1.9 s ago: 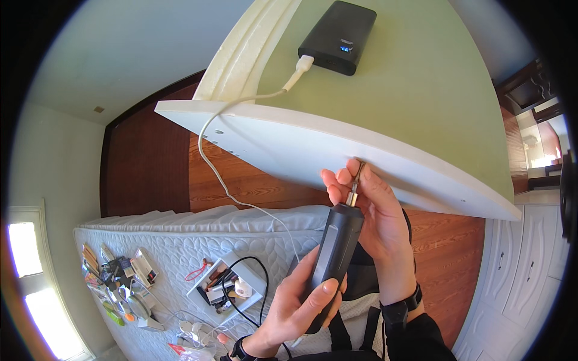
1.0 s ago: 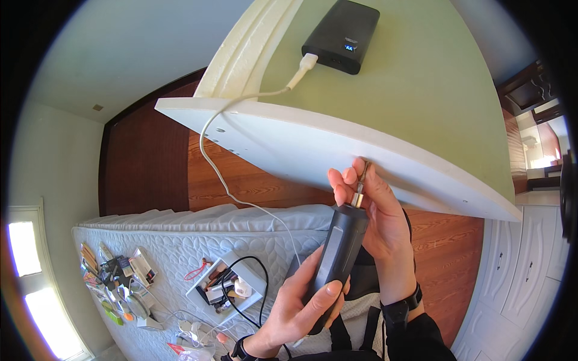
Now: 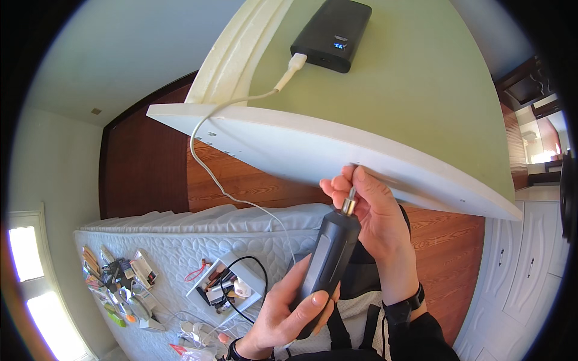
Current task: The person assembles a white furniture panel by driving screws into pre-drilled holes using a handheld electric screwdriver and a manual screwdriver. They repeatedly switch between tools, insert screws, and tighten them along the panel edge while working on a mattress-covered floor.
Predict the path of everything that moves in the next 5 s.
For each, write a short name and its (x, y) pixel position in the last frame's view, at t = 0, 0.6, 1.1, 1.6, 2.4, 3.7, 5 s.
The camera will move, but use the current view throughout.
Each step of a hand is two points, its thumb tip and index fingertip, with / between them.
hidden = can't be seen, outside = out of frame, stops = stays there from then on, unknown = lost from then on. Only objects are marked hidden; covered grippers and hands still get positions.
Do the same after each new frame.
black electric screwdriver: (329, 261) (334, 240) (336, 240) (335, 244) (331, 246) (327, 244) (327, 243)
left hand: (325, 292)/(332, 256) (331, 267)/(341, 241) (340, 266)/(344, 245) (336, 268)/(343, 244) (333, 267)/(341, 255) (330, 266)/(339, 248) (331, 265)/(339, 249)
right hand: (371, 170)/(344, 172) (492, 212)/(469, 196) (463, 131)/(456, 131) (466, 131)/(461, 128) (459, 133)/(454, 135) stops

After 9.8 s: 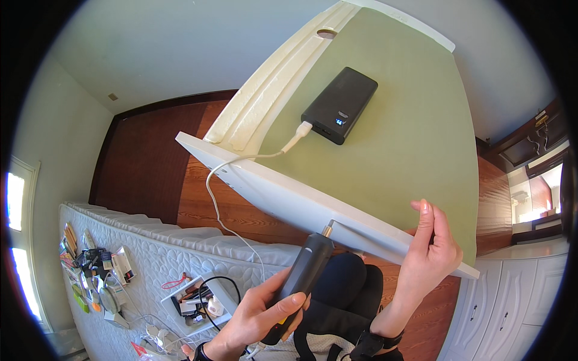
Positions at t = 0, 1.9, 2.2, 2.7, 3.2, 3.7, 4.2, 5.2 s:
black electric screwdriver: (303, 277) (304, 277) (304, 277) (304, 277) (305, 277) (305, 277) (293, 283) (279, 282)
left hand: (304, 296)/(310, 280) (304, 294)/(310, 283) (303, 294)/(309, 283) (304, 295)/(309, 282) (304, 295)/(309, 282) (304, 295)/(309, 283) (302, 310)/(297, 281) (289, 309)/(288, 280)
right hand: (429, 203)/(422, 206) (428, 203)/(423, 207) (429, 203)/(423, 206) (430, 201)/(423, 205) (430, 203)/(423, 206) (431, 201)/(424, 204) (442, 269)/(431, 254) (339, 222)/(321, 211)

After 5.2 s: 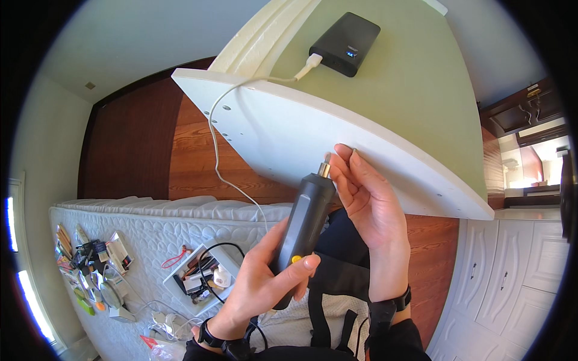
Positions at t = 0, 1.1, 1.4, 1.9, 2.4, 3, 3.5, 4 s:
black electric screwdriver: (300, 230) (316, 232) (317, 234) (318, 236) (318, 231) (312, 227) (310, 229) (308, 230)
small metal screw: (352, 152) (350, 160) (351, 159) (350, 157) (349, 153) (345, 185) (350, 164) (356, 160)
left hand: (318, 258)/(307, 228) (321, 246)/(319, 240) (324, 248)/(324, 241) (320, 254)/(321, 227) (322, 253)/(323, 230) (316, 244)/(318, 232) (316, 250)/(313, 237) (319, 276)/(318, 238)
right hand: (359, 156)/(335, 149) (358, 154)/(342, 155) (359, 156)/(343, 155) (359, 155)/(344, 157) (360, 156)/(339, 154) (360, 185)/(344, 185) (357, 168)/(339, 161) (360, 166)/(342, 161)

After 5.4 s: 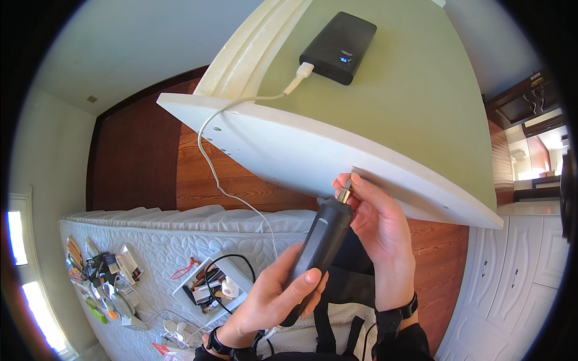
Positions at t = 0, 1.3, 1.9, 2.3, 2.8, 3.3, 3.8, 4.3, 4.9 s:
black electric screwdriver: (317, 253) (312, 252) (317, 255) (318, 256) (301, 257) (331, 269) (195, 103) (292, 107) (426, 192)
left hand: (319, 271)/(324, 256) (303, 267)/(322, 259) (316, 269)/(328, 260) (320, 275)/(325, 260) (316, 277)/(305, 258) (339, 281)/(327, 284) (218, 107)/(184, 103) (325, 118)/(301, 134) (455, 190)/(434, 202)
right hand: (361, 177)/(340, 178) (357, 172)/(341, 170) (360, 173)/(344, 172) (361, 175)/(342, 173) (347, 185)/(323, 193) (346, 201)/(339, 212) (376, 236)/(378, 237) (431, 220)/(432, 223) (464, 180)/(464, 188)

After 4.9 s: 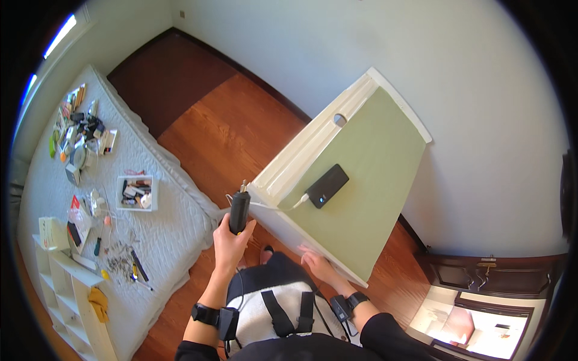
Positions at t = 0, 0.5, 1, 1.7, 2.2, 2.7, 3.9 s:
black electric screwdriver: (239, 212) (279, 268) (289, 273) stops
left hand: (253, 224)/(244, 222) (285, 279)/(277, 273) (293, 281)/(284, 279) stops
right hand: (306, 257)/(304, 263) (305, 253)/(297, 255) (308, 246)/(304, 245) stops

